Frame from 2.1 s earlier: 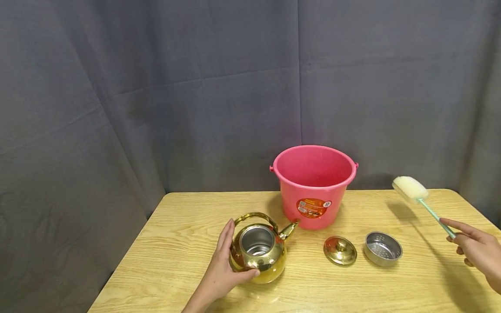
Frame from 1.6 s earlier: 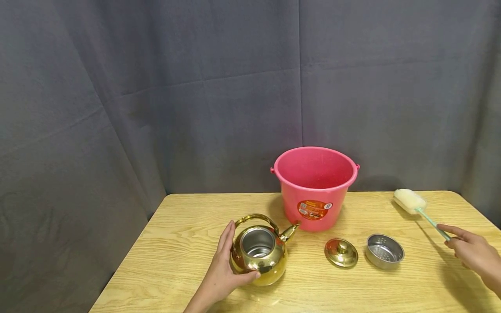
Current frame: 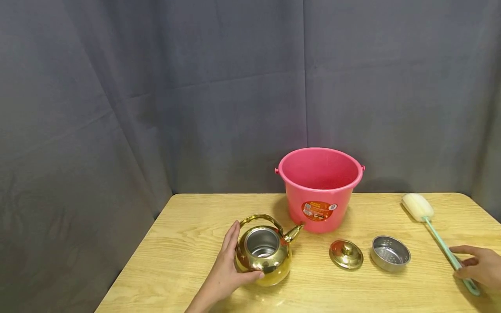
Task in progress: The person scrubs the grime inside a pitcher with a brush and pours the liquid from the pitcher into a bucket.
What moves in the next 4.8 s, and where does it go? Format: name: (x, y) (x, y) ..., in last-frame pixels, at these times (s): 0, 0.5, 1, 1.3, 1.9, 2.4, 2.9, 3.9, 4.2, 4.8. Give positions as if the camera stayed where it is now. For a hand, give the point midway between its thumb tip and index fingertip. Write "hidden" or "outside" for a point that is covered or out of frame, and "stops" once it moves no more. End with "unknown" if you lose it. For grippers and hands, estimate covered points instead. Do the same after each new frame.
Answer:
gold metal teapot: (263, 256) (263, 256) (263, 256) (263, 256) (264, 255) (264, 256) (264, 255) (273, 254) (279, 249) (293, 232)
left hand: (251, 241) (248, 233) (232, 227) (235, 232) (238, 233) (239, 234) (237, 234) (245, 228) (253, 221) (267, 203)

